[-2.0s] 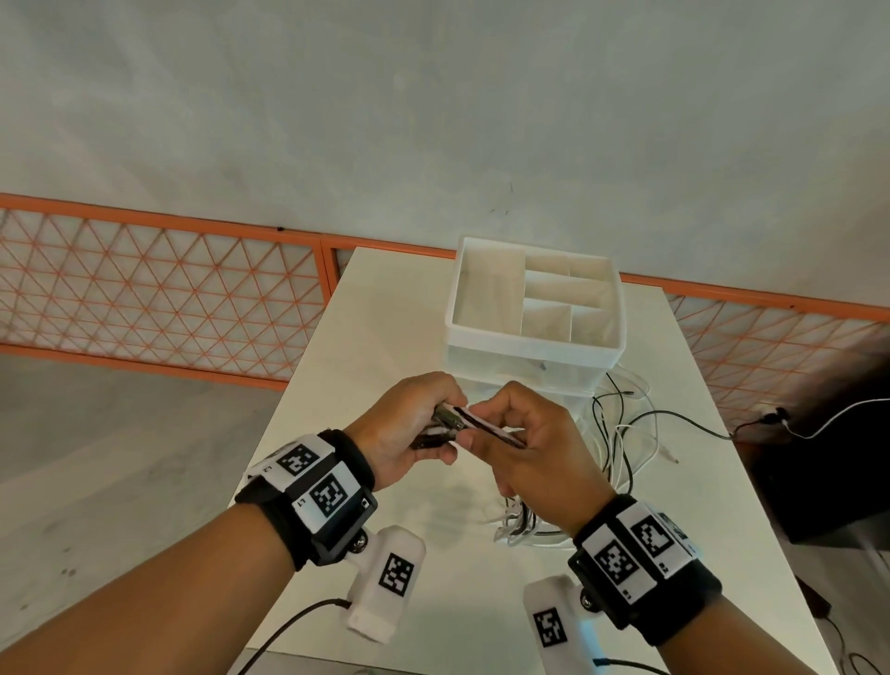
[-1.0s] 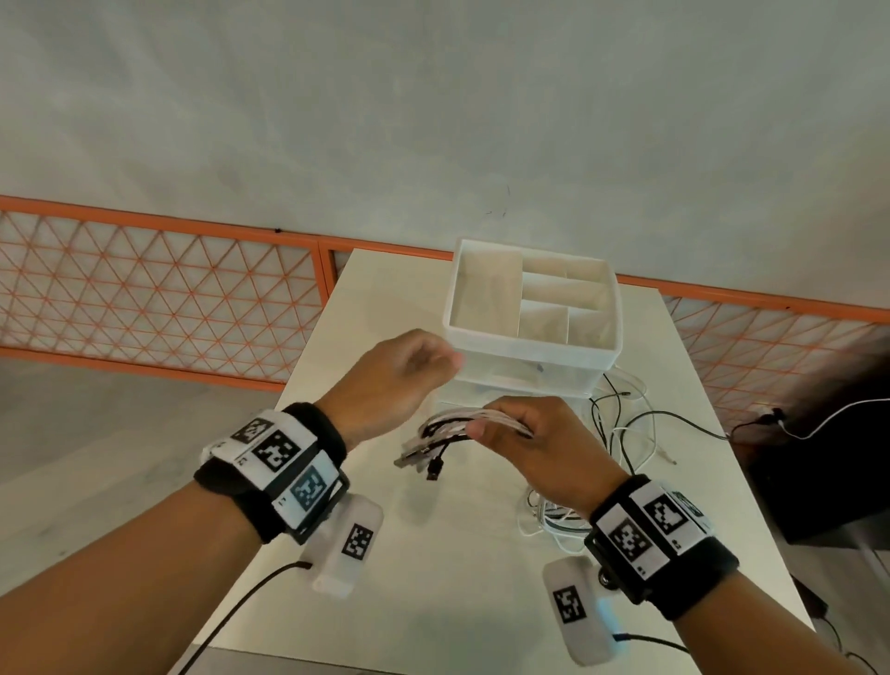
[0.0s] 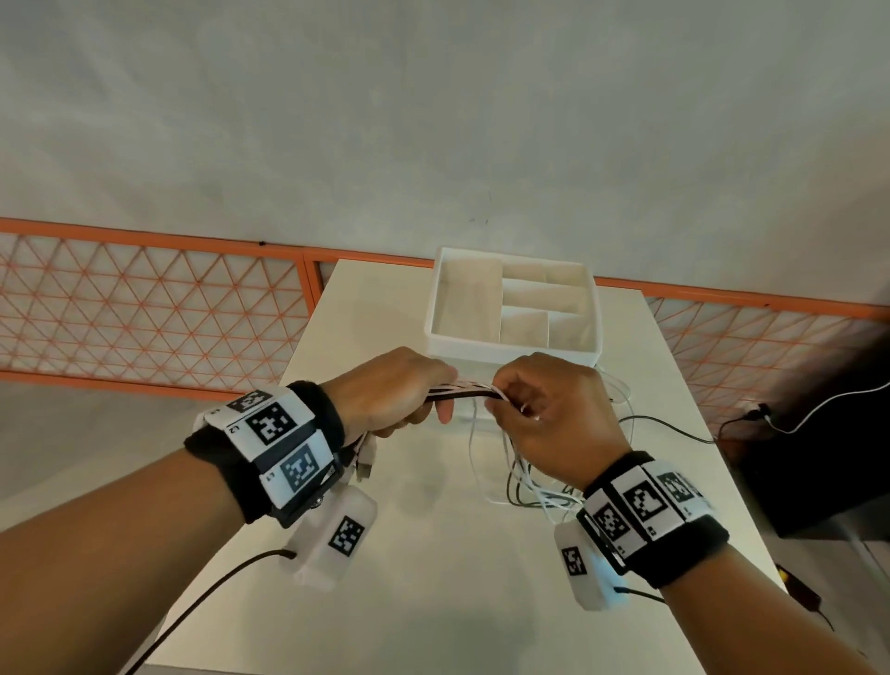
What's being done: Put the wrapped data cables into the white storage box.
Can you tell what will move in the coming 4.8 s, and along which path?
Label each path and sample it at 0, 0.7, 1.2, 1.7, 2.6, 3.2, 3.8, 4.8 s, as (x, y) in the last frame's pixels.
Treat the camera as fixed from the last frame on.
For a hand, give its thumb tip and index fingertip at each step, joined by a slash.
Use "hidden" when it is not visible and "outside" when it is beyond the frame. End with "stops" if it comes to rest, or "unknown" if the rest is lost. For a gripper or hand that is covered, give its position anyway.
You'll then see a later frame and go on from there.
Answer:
bundle of black and white data cables: (487, 398) (501, 409) (472, 421) (478, 419) (434, 379) (371, 376) (453, 396) (425, 396)
left hand: (451, 369)/(448, 414) (492, 403)/(461, 432) (463, 389)/(446, 433) (466, 423)/(423, 441) (478, 326)/(480, 343) (388, 280)/(408, 335) (482, 413)/(453, 432) (469, 319)/(482, 356)
right hand: (492, 402)/(497, 397) (479, 413)/(478, 420) (481, 406)/(481, 437) (495, 398)/(515, 442) (447, 387)/(451, 419) (484, 435)/(534, 452) (480, 385)/(510, 390) (440, 398)/(420, 354)

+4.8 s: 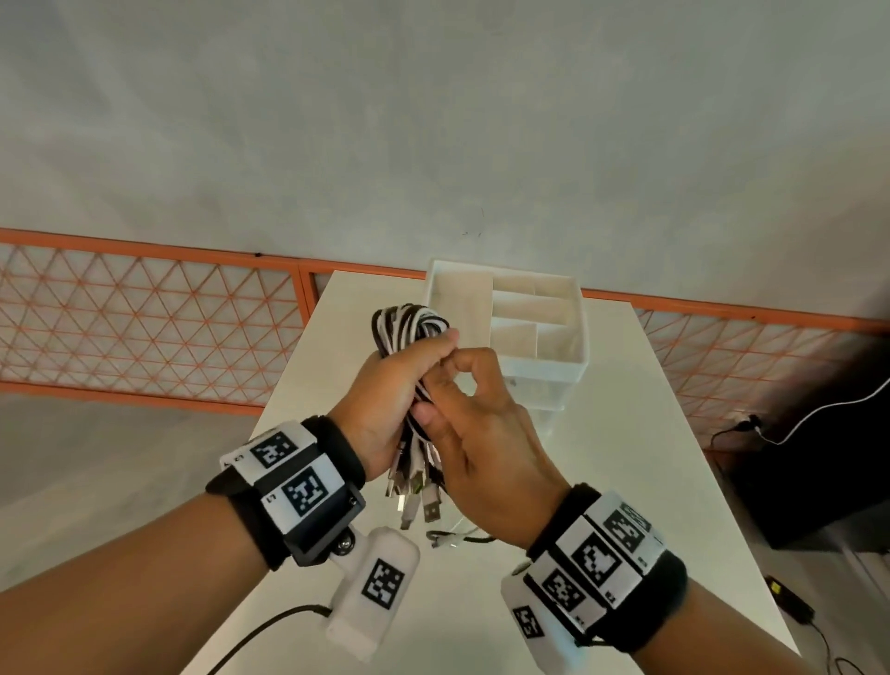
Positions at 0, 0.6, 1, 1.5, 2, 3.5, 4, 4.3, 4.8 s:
bundle of black and white data cables: (413, 404) (369, 381) (449, 414) (434, 363) (433, 389) (376, 336) (363, 339) (364, 340) (364, 328)
left hand: (456, 329)/(469, 365) (410, 311)/(425, 338) (492, 456)/(464, 446) (445, 376)/(433, 383) (487, 326)/(484, 371) (415, 287)/(419, 313) (387, 287)/(386, 300) (398, 290)/(396, 300) (400, 274)/(396, 285)
right hand: (427, 405)/(409, 363) (456, 461)/(510, 472) (474, 430)/(508, 429) (502, 378)/(492, 371) (475, 354)/(454, 335) (455, 392)/(438, 343) (485, 407)/(462, 408) (499, 390)/(487, 392) (485, 445)/(478, 384)

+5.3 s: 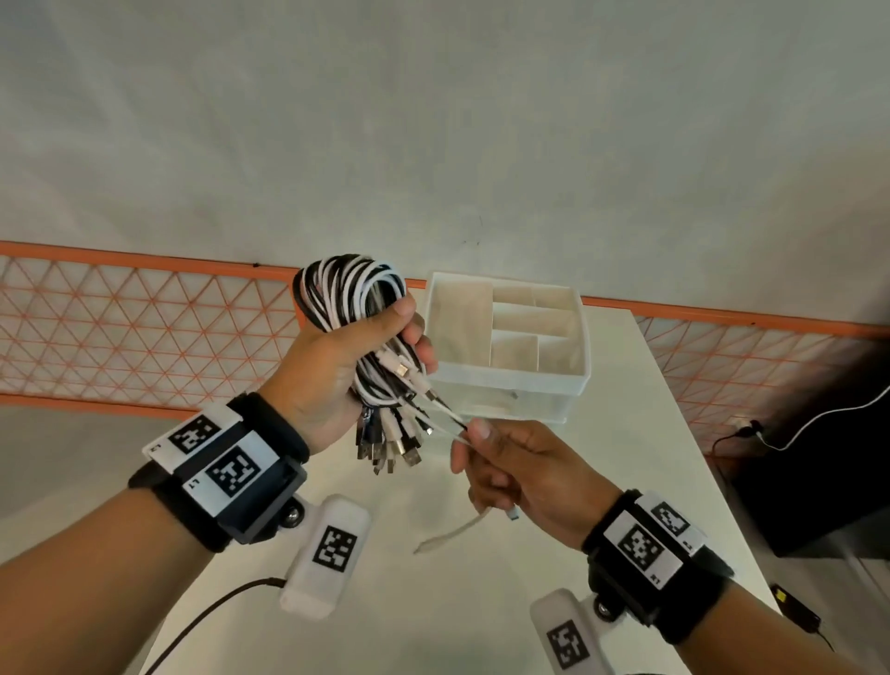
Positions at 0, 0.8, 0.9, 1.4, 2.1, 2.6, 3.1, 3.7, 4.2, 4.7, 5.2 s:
bundle of black and white data cables: (370, 351) (440, 393) (440, 393) (423, 386) (431, 417) (441, 411) (449, 411) (455, 452) (522, 445) (538, 455) (499, 417)
clear plastic drawer of the white storage box: (466, 451) (466, 451) (466, 451) (466, 451) (466, 451) (466, 451) (466, 451) (466, 451) (466, 451) (512, 396) (476, 457)
left hand: (415, 306)/(413, 316) (485, 417)/(494, 395) (490, 411)/(491, 390) (471, 350)/(477, 362) (464, 420)/(483, 403) (466, 419)/(494, 365) (460, 425)/(449, 400) (468, 462)/(468, 460) (473, 456)/(474, 448) (497, 415)/(500, 441) (494, 476)/(495, 508)
right hand: (475, 422)/(455, 469) (486, 392)/(483, 372) (484, 389)/(482, 370) (484, 371)/(465, 347) (472, 376)/(470, 334) (413, 463)/(413, 399) (438, 466)/(454, 397) (453, 506)/(464, 455) (518, 482)/(525, 438) (540, 493)/(546, 455) (508, 456)/(503, 398)

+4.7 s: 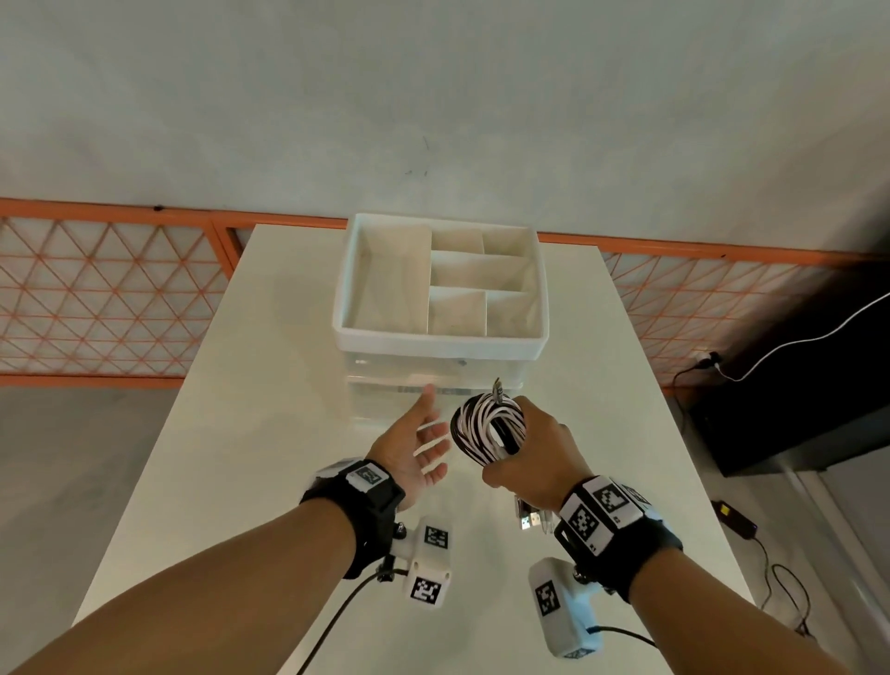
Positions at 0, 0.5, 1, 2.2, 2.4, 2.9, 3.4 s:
bundle of black and white data cables: (489, 430) (440, 394) (413, 425) (434, 421) (430, 406) stops
clear plastic drawer of the white storage box: (424, 408) (396, 467) (396, 467) (416, 445) (416, 428) stops
left hand: (442, 387)/(447, 414) (437, 462)/(440, 494) (395, 418)/(410, 392) (421, 457)/(408, 403) (426, 473)/(411, 403) (418, 467)/(415, 420) (413, 457)/(417, 421)
right hand: (491, 474)/(498, 429) (451, 439)/(446, 369) (434, 457)/(412, 404) (447, 463)/(431, 436) (455, 445)/(435, 422) (448, 447)/(439, 436) (444, 445)/(446, 442)

